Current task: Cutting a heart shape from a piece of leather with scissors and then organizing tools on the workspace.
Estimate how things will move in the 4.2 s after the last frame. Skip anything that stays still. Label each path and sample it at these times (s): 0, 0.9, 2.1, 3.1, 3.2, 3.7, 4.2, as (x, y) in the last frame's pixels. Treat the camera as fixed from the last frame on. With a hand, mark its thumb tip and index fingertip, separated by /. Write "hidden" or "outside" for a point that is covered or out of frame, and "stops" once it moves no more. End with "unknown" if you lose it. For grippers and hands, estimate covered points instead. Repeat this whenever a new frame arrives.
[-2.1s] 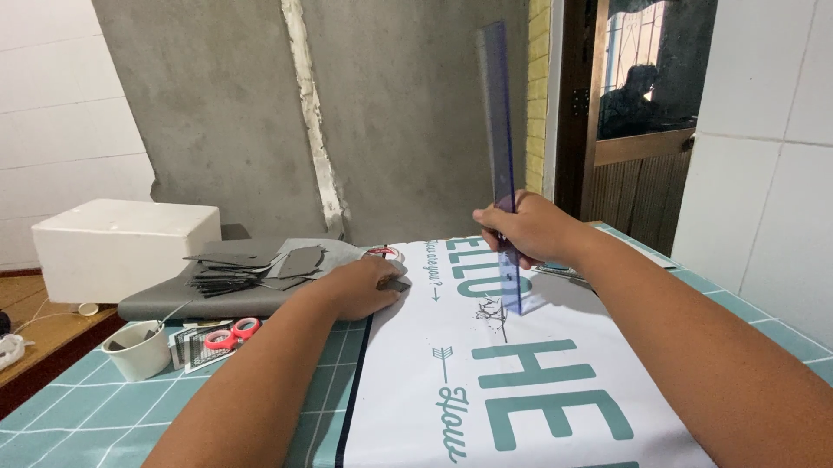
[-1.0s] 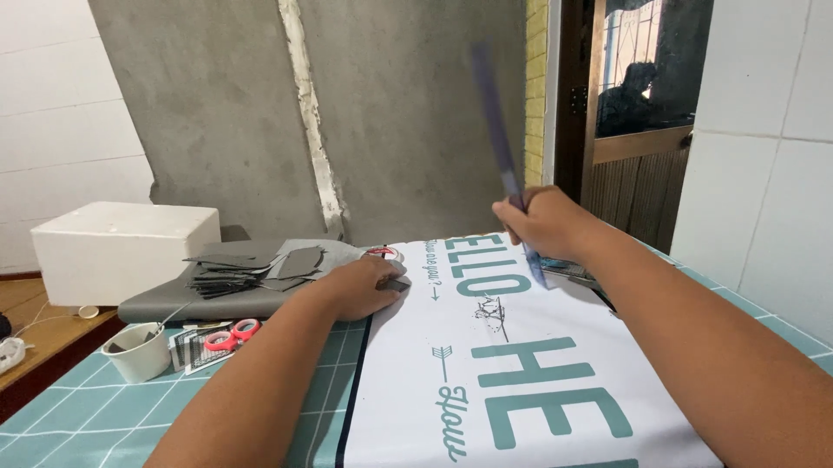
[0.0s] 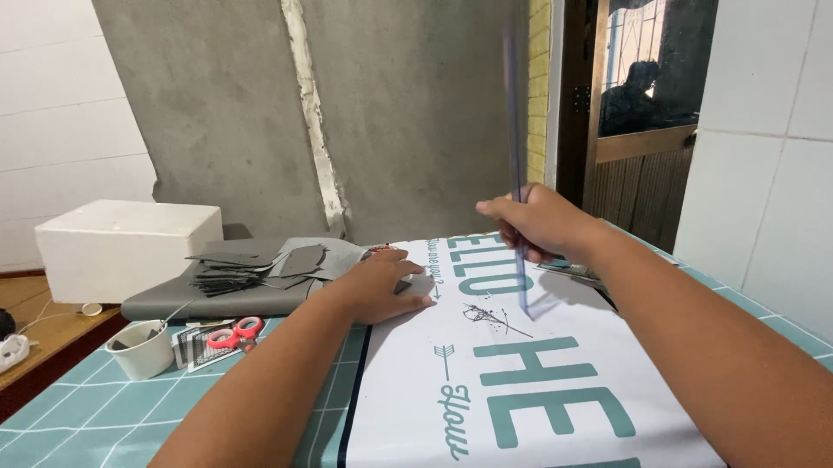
translucent blue plastic ruler: (517, 175) (473, 189) (477, 208) (477, 223) (486, 204) (472, 229) (475, 189)
right hand: (483, 208)/(506, 238) (457, 248)/(479, 247) (453, 248)/(474, 247) (470, 270)/(477, 259) (474, 258)/(486, 250) (465, 277)/(475, 266) (453, 253)/(457, 229)

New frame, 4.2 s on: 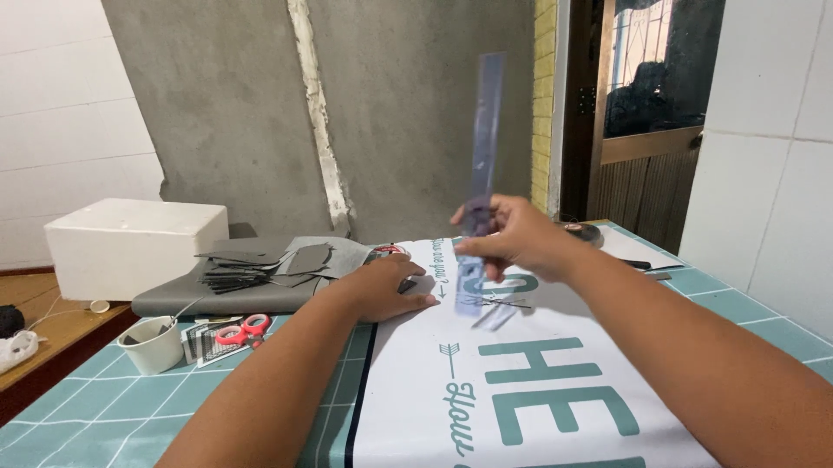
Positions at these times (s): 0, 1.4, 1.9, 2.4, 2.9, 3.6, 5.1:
translucent blue plastic ruler: (480, 189) (501, 200) (518, 189) (560, 173) (537, 188) (507, 224) (517, 268)
white paper cup: (152, 346) (152, 346) (152, 346) (152, 346) (152, 346) (152, 346) (390, 269)
left hand: (434, 298)/(424, 272) (432, 298)/(424, 273) (434, 299)/(424, 273) (446, 298)/(443, 266) (481, 299)/(473, 250) (283, 237)/(268, 230) (402, 256)/(397, 227)
right hand: (459, 252)/(462, 228) (468, 264)/(471, 255) (483, 257)/(487, 246) (520, 217)/(528, 232) (495, 231)/(503, 246) (508, 242)/(534, 257) (503, 268)/(532, 267)

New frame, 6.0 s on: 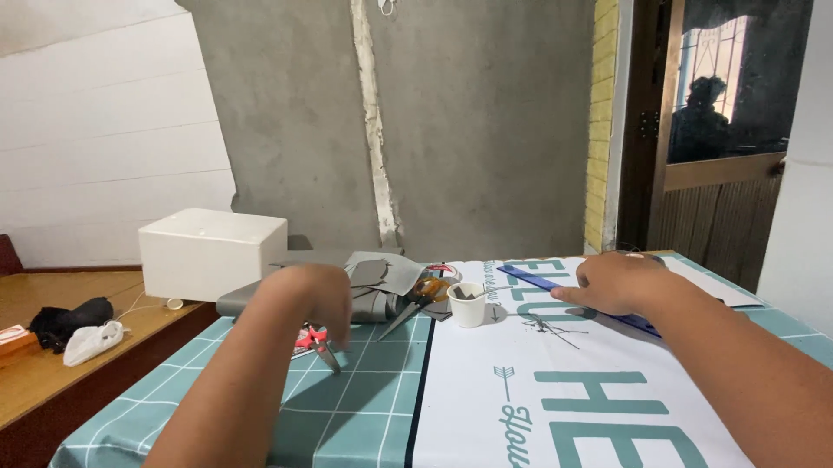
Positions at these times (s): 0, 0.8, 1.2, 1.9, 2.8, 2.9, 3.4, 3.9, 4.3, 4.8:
left hand: (340, 345)/(342, 330) (329, 336)/(343, 333) (328, 353)/(342, 347) (333, 352)/(331, 350) (493, 255)/(480, 267) (512, 255)/(503, 258) (459, 267)/(455, 269) (457, 276)/(460, 276) (462, 288)/(466, 283) (465, 284)/(468, 280)
right hand: (556, 294)/(584, 298) (556, 292)/(586, 300) (557, 293)/(587, 302) (557, 290)/(588, 305) (560, 291)/(590, 301) (561, 291)/(591, 300) (559, 287)/(590, 296) (560, 289)/(590, 297) (549, 273)/(577, 291) (549, 298)/(556, 306)

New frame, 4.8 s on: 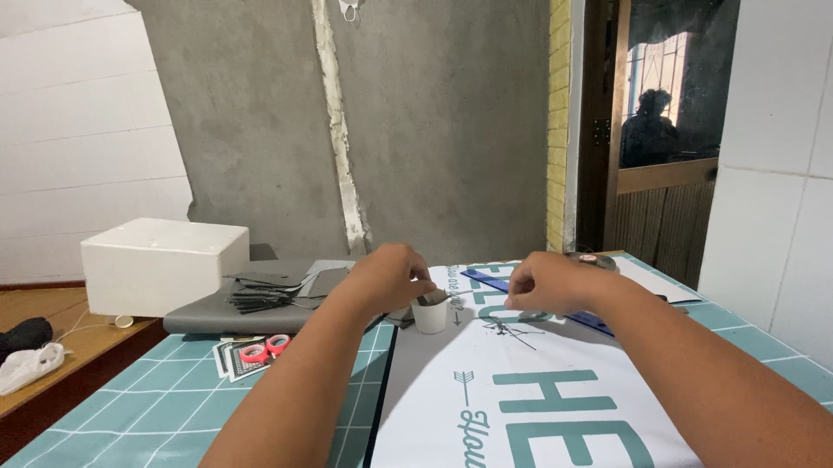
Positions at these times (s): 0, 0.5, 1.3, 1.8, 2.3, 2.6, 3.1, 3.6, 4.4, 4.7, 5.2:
white paper cup: (429, 312) (429, 312) (428, 312) (439, 312) (475, 316) (478, 314) (478, 317) (477, 318) (476, 318) stops
bunch of thin gray leather scraps: (506, 330) (507, 332) (506, 329) (504, 326) (489, 246) (470, 282) (475, 294) (473, 301) stops
left hand: (424, 291)/(427, 287) (430, 275)/(430, 266) (434, 307)/(422, 282) (439, 317)/(435, 282) (473, 326)/(471, 287) (479, 327)/(476, 284) (478, 334)/(480, 290) (479, 332)/(482, 288) (476, 330)/(478, 286) (477, 331)/(480, 285) (465, 336)/(473, 281)
right hand: (505, 302)/(512, 309) (502, 334)/(500, 319) (504, 324)/(505, 329) (503, 321)/(513, 328) (489, 242)/(488, 254) (467, 280)/(466, 282) (470, 296)/(471, 297) (471, 298)/(476, 301) (475, 291)/(474, 300) (472, 294)/(476, 302) (468, 302)/(469, 305)

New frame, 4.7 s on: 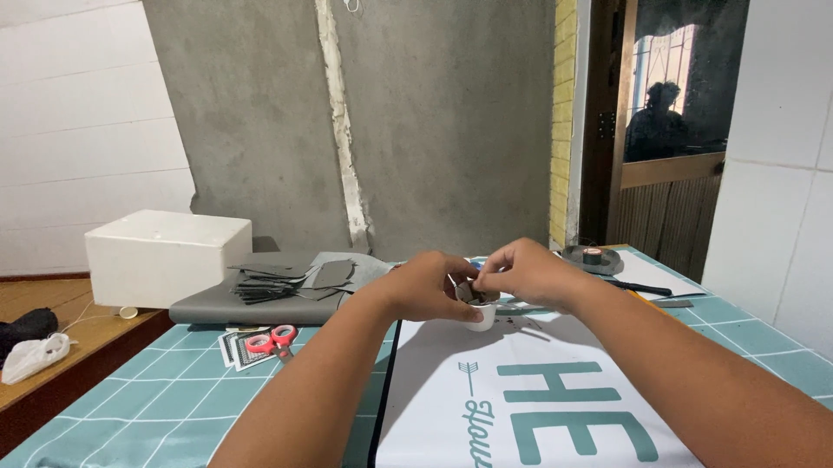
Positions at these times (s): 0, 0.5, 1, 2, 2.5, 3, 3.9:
left hand: (479, 323)/(482, 277) (467, 328)/(475, 273) (438, 317)/(462, 275) (450, 281)/(465, 256) (467, 298)/(486, 263) (463, 285)/(483, 258) (464, 280)/(483, 251)
right hand: (475, 287)/(478, 294) (470, 295)/(472, 298) (474, 270)/(469, 285) (475, 274)/(470, 276) (483, 275)/(476, 285) (481, 281)/(485, 291) (477, 272)/(477, 272)

